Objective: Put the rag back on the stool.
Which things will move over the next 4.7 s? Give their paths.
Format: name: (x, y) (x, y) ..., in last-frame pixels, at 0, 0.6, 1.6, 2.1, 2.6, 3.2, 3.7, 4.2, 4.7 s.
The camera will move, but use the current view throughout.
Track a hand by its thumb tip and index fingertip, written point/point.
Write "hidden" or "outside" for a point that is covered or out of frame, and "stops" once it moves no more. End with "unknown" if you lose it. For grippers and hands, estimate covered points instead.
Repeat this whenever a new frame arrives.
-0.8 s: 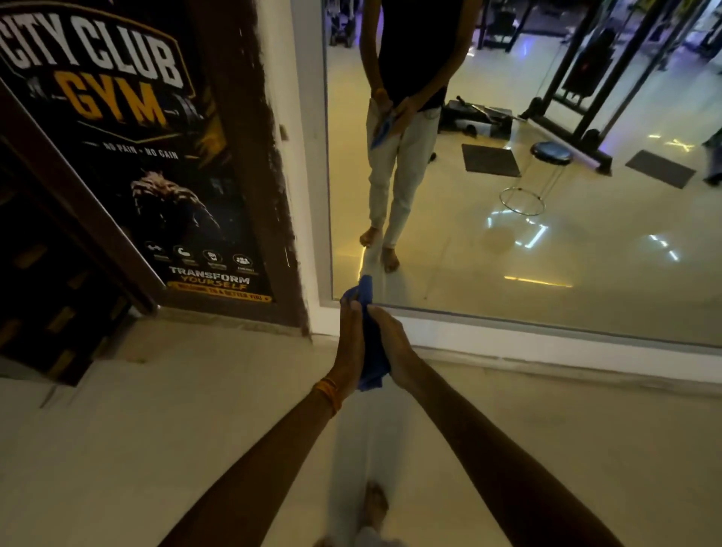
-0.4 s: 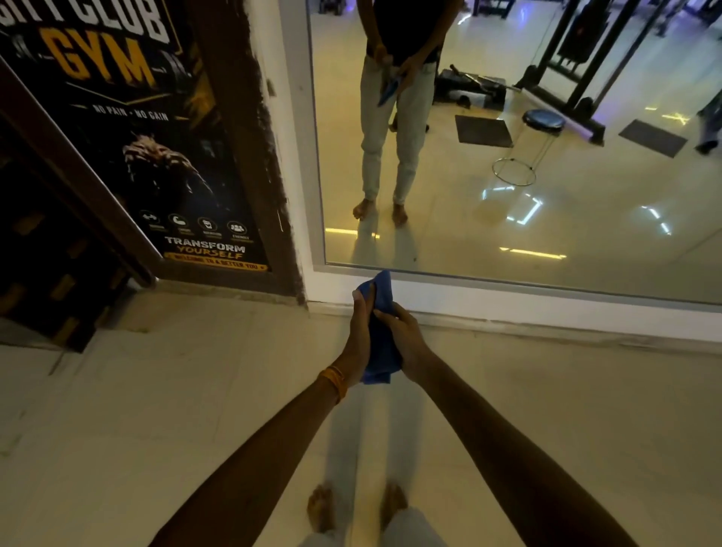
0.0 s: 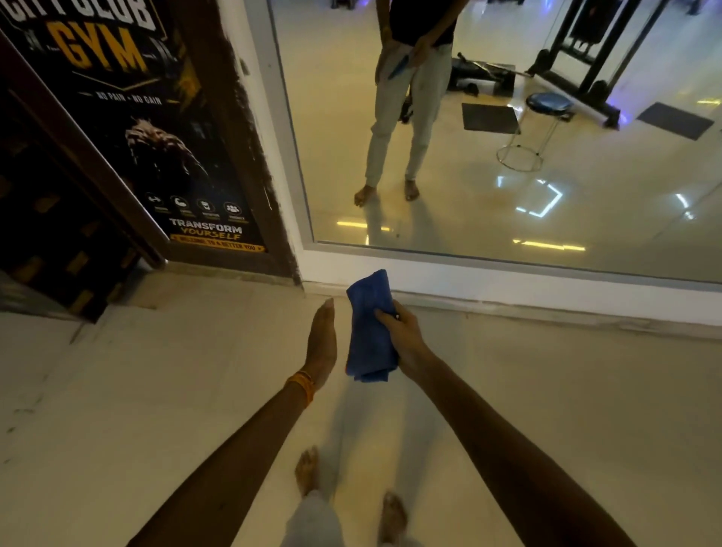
folded blue rag: (371, 327) (433, 477) outside outside outside hidden outside outside outside
right hand: (376, 311)/(372, 308) (430, 475)/(435, 449) outside outside outside unknown

